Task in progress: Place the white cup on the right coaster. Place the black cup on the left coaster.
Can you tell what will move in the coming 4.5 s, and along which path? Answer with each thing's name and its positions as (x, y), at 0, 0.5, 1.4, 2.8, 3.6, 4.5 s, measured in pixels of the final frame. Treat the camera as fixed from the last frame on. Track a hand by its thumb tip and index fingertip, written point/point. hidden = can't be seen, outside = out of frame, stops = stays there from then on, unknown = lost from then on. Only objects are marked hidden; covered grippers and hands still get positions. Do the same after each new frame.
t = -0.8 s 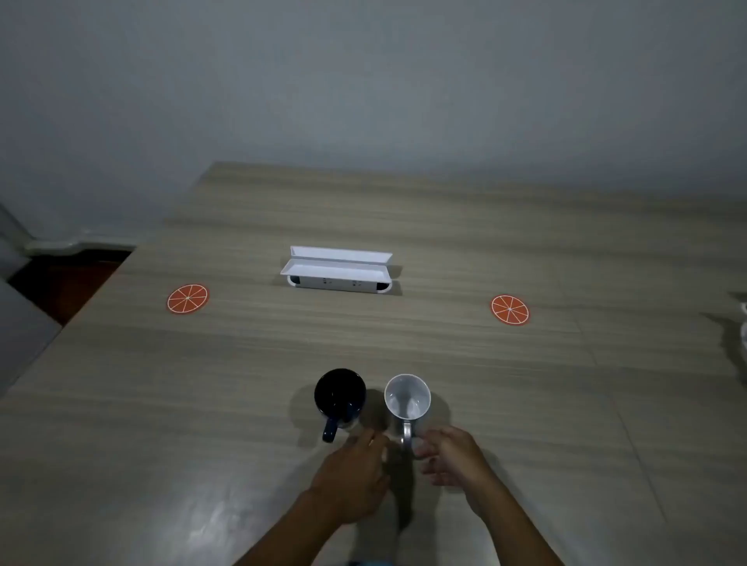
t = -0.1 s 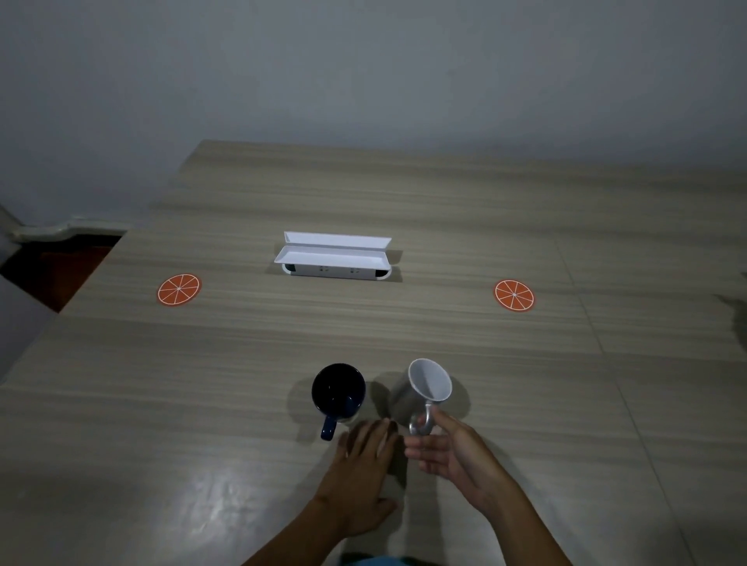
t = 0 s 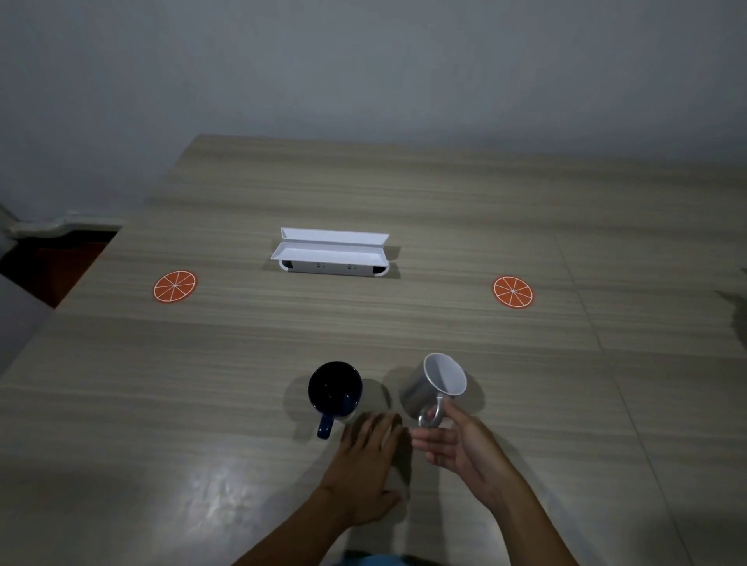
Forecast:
white cup: (434, 386) (512, 364) (543, 282) (528, 280) stops
left hand: (403, 492)/(400, 419) (468, 402)/(439, 353) (464, 360)/(435, 328) (461, 364)/(433, 330) (461, 358)/(433, 328) (348, 473)/(347, 459)
right hand: (442, 397)/(423, 421) (511, 375)/(494, 390) (543, 296)/(531, 301) (534, 282)/(522, 294) (528, 327)/(525, 317) (411, 481)/(431, 439)

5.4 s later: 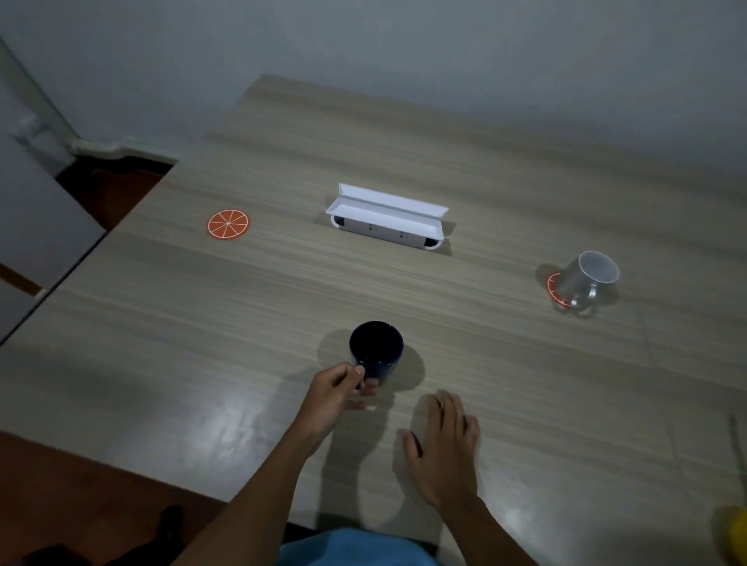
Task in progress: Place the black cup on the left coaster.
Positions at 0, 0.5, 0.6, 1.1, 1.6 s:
black cup: (376, 350) (233, 262) (213, 247) (198, 213) (211, 201)
left hand: (361, 368)/(369, 385) (215, 279)/(226, 293) (196, 263)/(211, 271) (181, 227)/(194, 226) (192, 212)/(210, 217)
right hand: (406, 431)/(432, 405) (262, 329)/(289, 295) (242, 314)/(270, 281) (240, 318)/(270, 286) (241, 320)/(270, 290)

